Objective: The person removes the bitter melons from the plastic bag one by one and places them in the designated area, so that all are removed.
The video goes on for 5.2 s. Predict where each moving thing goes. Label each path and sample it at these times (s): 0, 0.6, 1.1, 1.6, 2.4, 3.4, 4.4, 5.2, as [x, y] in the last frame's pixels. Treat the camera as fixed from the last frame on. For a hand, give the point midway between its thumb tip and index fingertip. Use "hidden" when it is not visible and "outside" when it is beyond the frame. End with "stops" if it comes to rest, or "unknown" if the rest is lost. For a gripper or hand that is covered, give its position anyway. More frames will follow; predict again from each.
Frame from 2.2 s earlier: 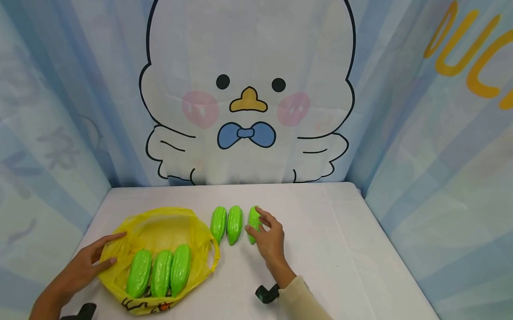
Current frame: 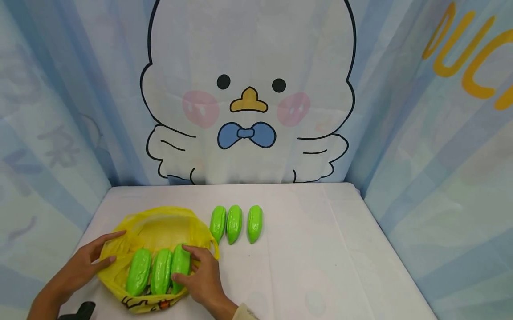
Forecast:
green bitter melon: [180, 268] [179, 267] [181, 261] [194, 255] [224, 250] [228, 262] stops
right hand: [179, 258] [179, 262] [182, 255] [196, 249] [226, 245] [229, 257] [230, 259] [232, 247]

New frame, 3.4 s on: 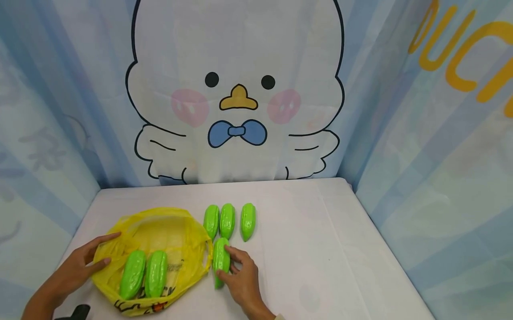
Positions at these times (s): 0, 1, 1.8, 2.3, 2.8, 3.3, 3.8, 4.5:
right hand: [223, 256] [224, 258] [225, 246] [208, 244] [182, 248] [165, 256] [159, 259] [156, 265]

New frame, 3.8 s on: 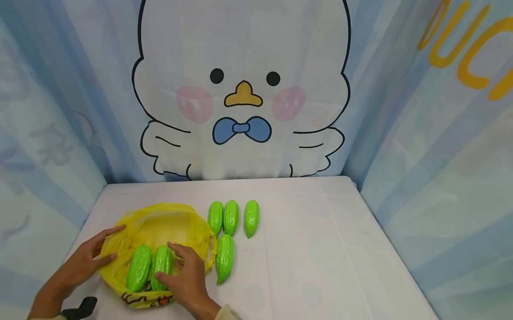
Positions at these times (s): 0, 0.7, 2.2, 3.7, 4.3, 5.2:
green bitter melon: [161, 268] [161, 269] [165, 257] [215, 247] [239, 247] [243, 255]
right hand: [164, 254] [161, 259] [167, 246] [219, 237] [242, 237] [247, 245]

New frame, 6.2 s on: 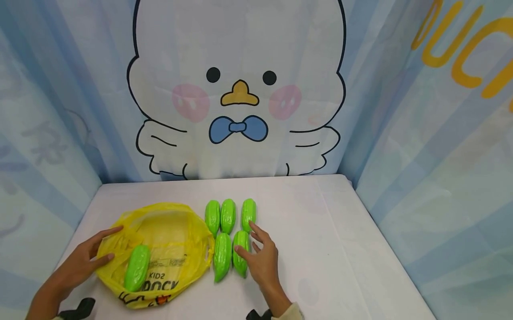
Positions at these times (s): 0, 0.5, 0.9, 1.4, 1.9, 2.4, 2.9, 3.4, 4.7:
green bitter melon: [137, 268] [137, 268] [137, 268] [137, 268] [137, 268] [137, 268] [137, 269] [142, 262] [162, 251]
right hand: [243, 232] [212, 228] [187, 231] [162, 240] [145, 248] [137, 254] [136, 255] [144, 247] [166, 235]

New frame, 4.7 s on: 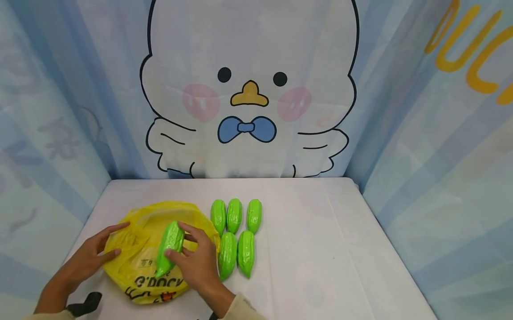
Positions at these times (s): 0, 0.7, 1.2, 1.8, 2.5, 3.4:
green bitter melon: [169, 249] [195, 249] [222, 246] [251, 247] [267, 251] [267, 252]
right hand: [174, 233] [200, 235] [226, 233] [255, 234] [269, 239] [269, 239]

